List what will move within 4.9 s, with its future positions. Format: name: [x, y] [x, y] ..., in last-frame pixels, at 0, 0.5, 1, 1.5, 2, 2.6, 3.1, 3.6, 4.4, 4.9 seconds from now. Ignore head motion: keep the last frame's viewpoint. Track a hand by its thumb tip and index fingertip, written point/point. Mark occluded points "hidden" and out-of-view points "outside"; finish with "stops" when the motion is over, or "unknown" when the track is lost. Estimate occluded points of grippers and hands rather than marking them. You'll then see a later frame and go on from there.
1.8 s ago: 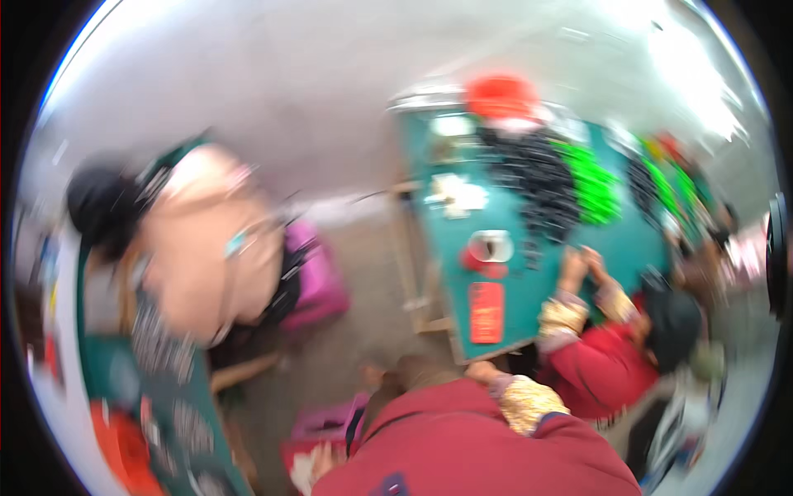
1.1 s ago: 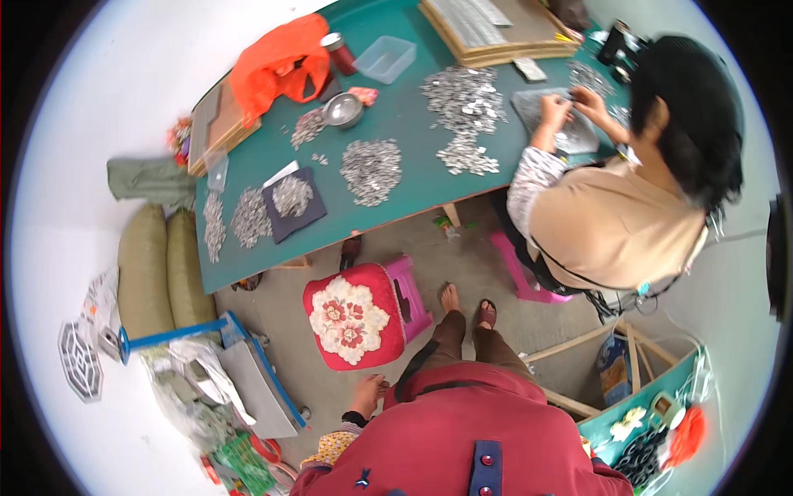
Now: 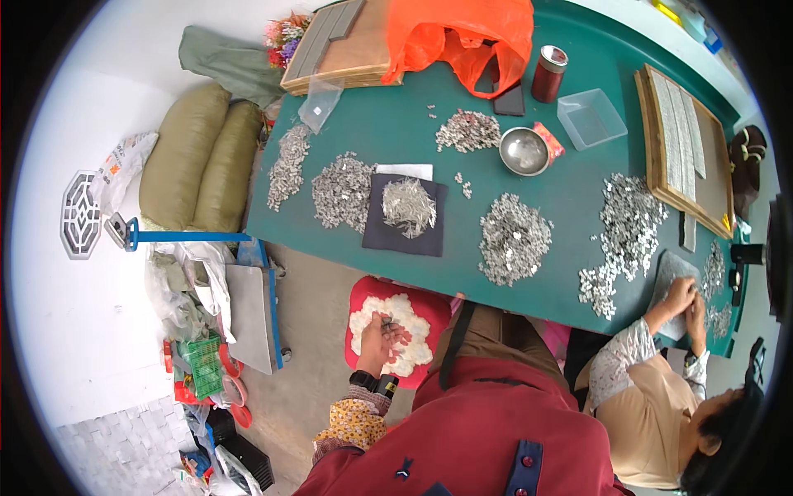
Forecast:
left hand: [375, 311]/[389, 318] [332, 233]/[338, 245] [373, 227]/[371, 232] [356, 245]/[354, 245] [339, 221]/[331, 205] [323, 233]/[321, 223] [331, 236]/[329, 228] [331, 234]/[328, 227] [303, 201]/[296, 191] [301, 206]/[297, 194]
right hand: [531, 349]/[533, 346] [509, 332]/[513, 331] [484, 359]/[488, 359] [504, 359]/[506, 360] [442, 260]/[438, 254] [460, 221]/[469, 223] [447, 216]/[451, 218] [446, 215]/[452, 218] [479, 230]/[483, 231] [477, 235]/[482, 235]

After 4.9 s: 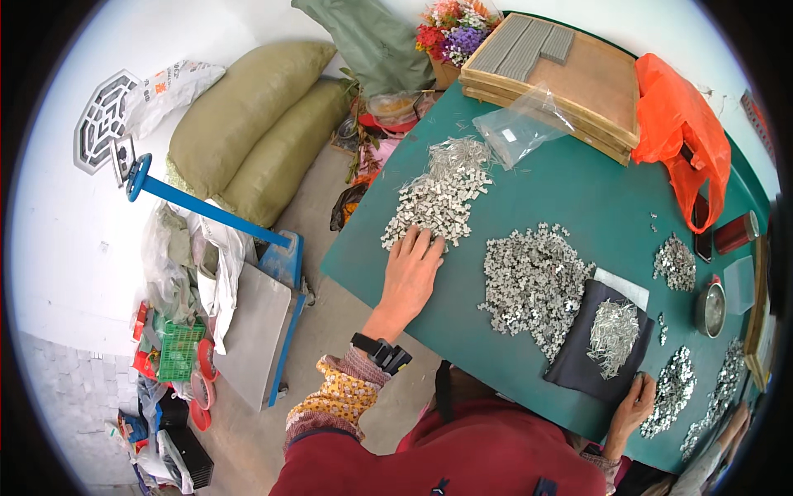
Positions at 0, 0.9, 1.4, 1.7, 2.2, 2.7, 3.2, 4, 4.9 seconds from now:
left hand: [438, 262]/[440, 241] [435, 281]/[430, 262] [520, 270]/[502, 235] [539, 291]/[528, 254] [414, 284]/[414, 274] [453, 305]/[455, 299] [437, 280]/[436, 269] [427, 297]/[430, 287] [421, 275]/[405, 263]
right hand: [642, 378]/[643, 378] [641, 375]/[640, 376] [637, 378]/[637, 378] [640, 375]/[638, 377] [640, 375]/[640, 376] [640, 374]/[638, 375] [639, 375]/[639, 374] [584, 388]/[583, 382] [619, 398]/[623, 398]

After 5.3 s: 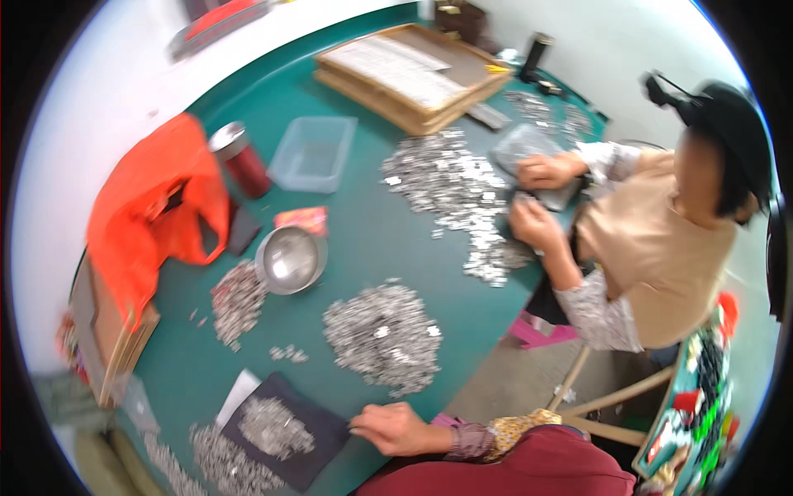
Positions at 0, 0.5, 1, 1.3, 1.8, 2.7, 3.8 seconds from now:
left hand: outside outside [233, 493]/[225, 492] [224, 460]/[213, 452] [245, 482]/[238, 478] outside outside
right hand: [356, 430]/[356, 424] [383, 390]/[382, 390] [257, 478]/[236, 473] [244, 468]/[217, 454] [279, 491]/[248, 477] [275, 483]/[255, 481] [291, 489]/[281, 490]

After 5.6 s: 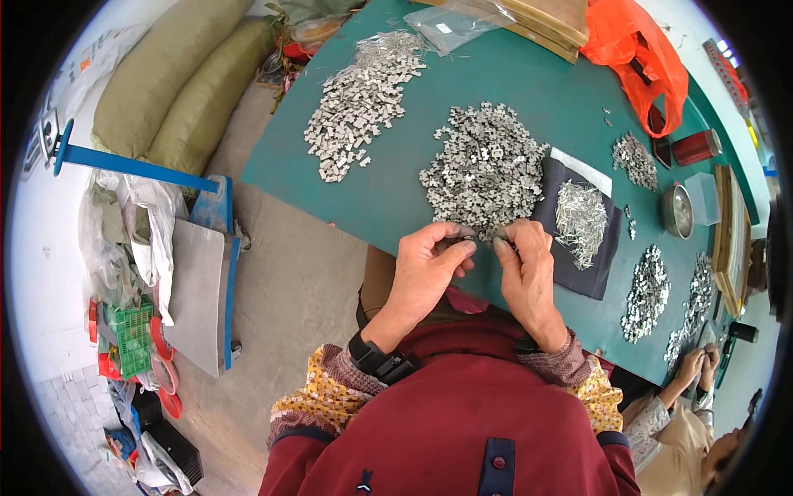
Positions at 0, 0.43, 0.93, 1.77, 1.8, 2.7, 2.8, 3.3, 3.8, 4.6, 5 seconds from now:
small silver metal link strip: [456, 239] [476, 240] [439, 229] [419, 244] [421, 244] [443, 233] [441, 233] [399, 232] [404, 238] [405, 240] [409, 242]
left hand: [469, 245]/[471, 236] [481, 248]/[484, 240] [443, 235]/[445, 228] [426, 249]/[429, 242] [428, 249]/[430, 242] [447, 240]/[450, 231] [442, 239]/[446, 233] [401, 236]/[407, 231] [410, 241]/[415, 235] [413, 243]/[418, 238] [417, 247]/[419, 239]
right hand: [500, 243]/[502, 238] [498, 244]/[500, 241] [493, 239]/[498, 233] [475, 251]/[477, 243] [474, 252]/[477, 243] [463, 241]/[466, 234] [462, 239]/[462, 231] [474, 245]/[457, 226] [479, 248]/[476, 239] [470, 256]/[475, 250] [463, 251]/[472, 246]

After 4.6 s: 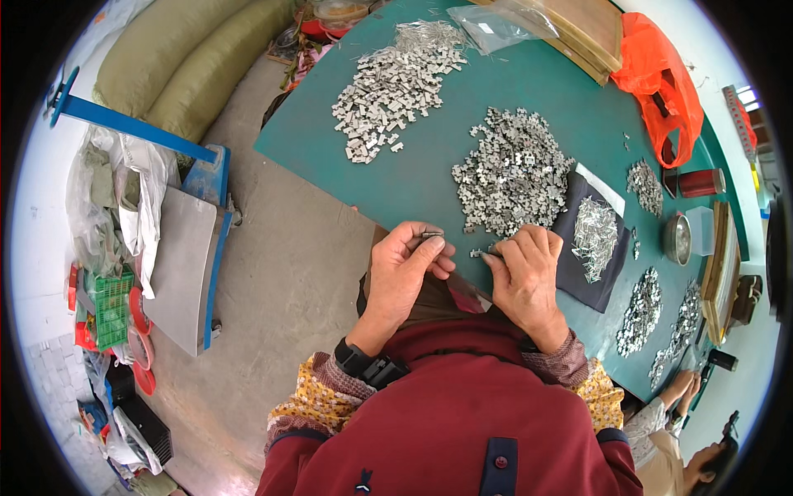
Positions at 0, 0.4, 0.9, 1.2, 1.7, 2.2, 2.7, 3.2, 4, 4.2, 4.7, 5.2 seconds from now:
small silver metal link strip: [430, 234] [434, 237] [435, 240] [435, 240] [434, 236] [440, 242] [470, 232] [411, 231] [431, 241] stops
left hand: [438, 239]/[442, 234] [441, 242]/[444, 235] [444, 248]/[444, 236] [445, 249]/[445, 237] [443, 243]/[443, 235] [448, 250]/[449, 239] [475, 239]/[477, 231] [419, 231]/[423, 230] [440, 246]/[440, 238] stops
right hand: [492, 258]/[498, 253] [484, 252]/[495, 248] [497, 250]/[503, 243] [508, 240]/[509, 232] [529, 260]/[534, 250] [499, 255]/[500, 248] [489, 243]/[496, 236] [489, 239]/[487, 231] [482, 243]/[483, 236] [497, 244]/[498, 234] [487, 240]/[487, 231] [486, 243]/[485, 235]

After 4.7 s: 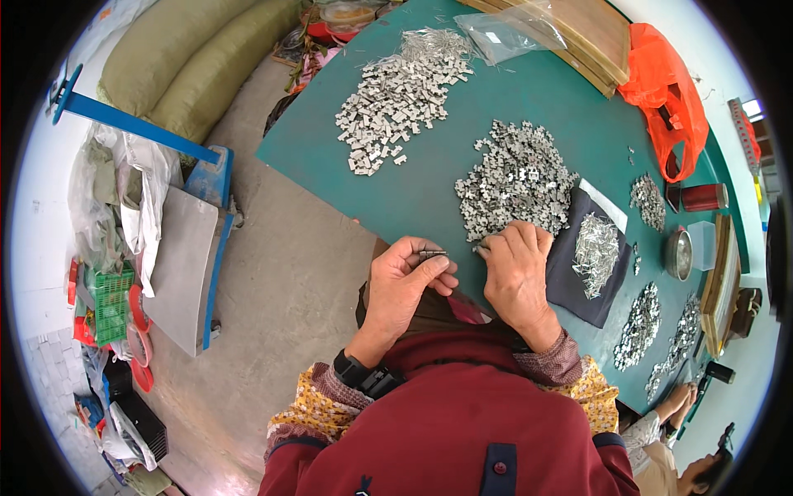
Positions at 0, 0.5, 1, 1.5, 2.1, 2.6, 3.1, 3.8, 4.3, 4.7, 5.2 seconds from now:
small silver metal link strip: [431, 253] [433, 253] [433, 253] [433, 254] [439, 262] [462, 256] [497, 258] [571, 268] [558, 257] [538, 254] [526, 253]
right hand: [487, 254]/[488, 246] [486, 258]/[485, 249] [494, 255]/[495, 246] [489, 265]/[484, 251] [482, 260]/[489, 255] [493, 263]/[498, 259] [518, 262]/[523, 258] [580, 282]/[591, 281] [581, 283]/[592, 271] [571, 300]/[578, 273] [577, 292]/[583, 276]

